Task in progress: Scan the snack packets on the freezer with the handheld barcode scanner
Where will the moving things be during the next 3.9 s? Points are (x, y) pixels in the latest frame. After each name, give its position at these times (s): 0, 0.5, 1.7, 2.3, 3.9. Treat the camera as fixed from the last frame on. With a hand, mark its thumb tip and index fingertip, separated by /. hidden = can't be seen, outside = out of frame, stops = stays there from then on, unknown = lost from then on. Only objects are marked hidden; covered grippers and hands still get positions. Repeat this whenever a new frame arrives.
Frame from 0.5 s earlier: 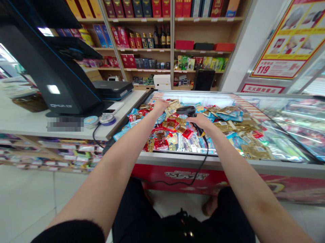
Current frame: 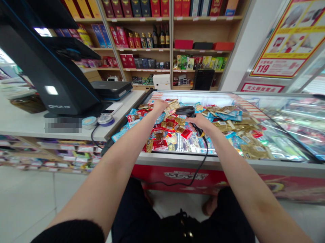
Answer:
black handheld barcode scanner: (189, 114) (193, 114) (261, 107) (240, 111) (183, 114)
gold snack packet: (172, 107) hidden (228, 105) hidden hidden
right hand: (186, 121)/(191, 125) (188, 120)/(193, 122) (249, 105)/(253, 109) (231, 112)/(235, 114) (178, 119)/(182, 121)

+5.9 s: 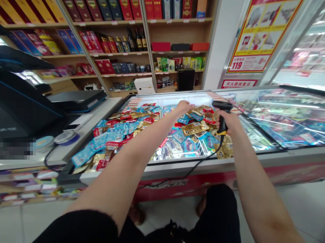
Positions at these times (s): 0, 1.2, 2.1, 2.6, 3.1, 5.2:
black handheld barcode scanner: (222, 111) (165, 119) (164, 120) (156, 116) (155, 117) (225, 108)
red and brown snack packet: hidden hidden (138, 111) (139, 111) (141, 111) (200, 109)
right hand: (215, 111)/(218, 113) (160, 123)/(164, 124) (161, 123)/(163, 125) (152, 118)/(154, 122) (151, 119)/(153, 123) (218, 107)/(221, 110)

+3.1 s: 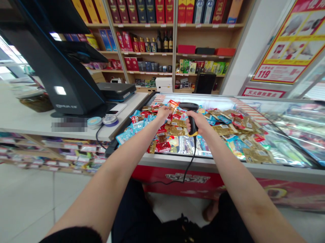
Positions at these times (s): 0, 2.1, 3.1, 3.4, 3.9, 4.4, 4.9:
black handheld barcode scanner: (190, 112) (259, 113) (189, 119) stops
red and brown snack packet: (173, 106) (229, 112) hidden hidden hidden hidden hidden
gold snack packet: hidden hidden (178, 124) (179, 123) (173, 111) stops
left hand: (173, 113)/(170, 111) (226, 108)/(223, 106) (175, 126)/(172, 118) (173, 125)/(173, 121) (173, 113)/(168, 111) (168, 111)/(165, 110) (171, 111)/(167, 110)
right hand: (185, 113)/(188, 117) (252, 111)/(255, 115) (184, 121)/(187, 123) (184, 121)/(189, 123) (181, 121)/(186, 124) (182, 125)/(187, 127) (185, 124)/(189, 127)

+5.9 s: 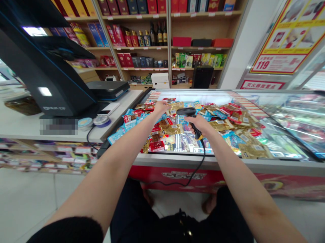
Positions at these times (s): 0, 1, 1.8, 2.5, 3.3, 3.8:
black handheld barcode scanner: (189, 115) (258, 110) (194, 115) (185, 117) (187, 115) (189, 115)
gold snack packet: (172, 130) (172, 130) (172, 130) (172, 120) (169, 114) (170, 113)
right hand: (184, 119)/(188, 122) (248, 108)/(251, 111) (189, 117)/(193, 120) (179, 120)/(184, 122) (182, 119)/(186, 122) (184, 119)/(187, 122)

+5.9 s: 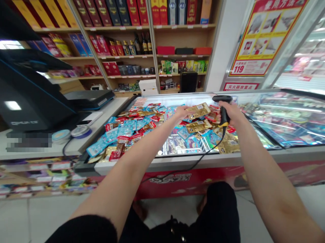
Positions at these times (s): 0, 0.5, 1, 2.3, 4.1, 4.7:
black handheld barcode scanner: (223, 105) (231, 108) (224, 108) (167, 123) (172, 125) (174, 117)
red and brown snack packet: hidden hidden hidden hidden (161, 126) (161, 116)
left hand: (197, 112)/(193, 109) (216, 133)/(213, 119) (214, 131)/(212, 122) (147, 141)/(133, 128) (165, 134)/(160, 130) (163, 121)/(164, 122)
right hand: (218, 103)/(220, 106) (225, 105)/(229, 109) (218, 105)/(222, 109) (163, 123)/(167, 124) (167, 125)/(171, 126) (169, 117)/(172, 119)

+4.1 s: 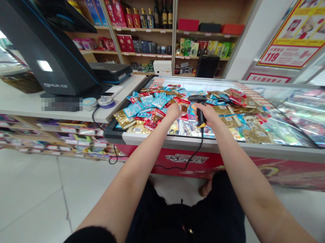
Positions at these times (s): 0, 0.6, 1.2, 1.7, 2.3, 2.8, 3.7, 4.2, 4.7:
black handheld barcode scanner: (199, 105) (202, 97) (202, 97) (206, 98) (236, 92) (239, 98) (184, 104) stops
red and brown snack packet: (182, 107) (184, 96) (184, 96) (186, 96) (213, 95) hidden hidden hidden hidden
left hand: (186, 115)/(181, 110) (186, 102)/(185, 103) (186, 103)/(184, 101) (187, 102)/(185, 102) (214, 98)/(213, 102) (202, 104)/(202, 99) (163, 105)/(156, 101) (162, 99)/(157, 99) (162, 95)/(160, 97)
right hand: (193, 104)/(197, 106) (196, 96)/(200, 99) (196, 99)/(201, 102) (200, 99)/(205, 102) (230, 92)/(233, 96) (233, 98)/(235, 102) (180, 106)/(183, 109) (179, 103)/(182, 106) (178, 106)/(183, 108)

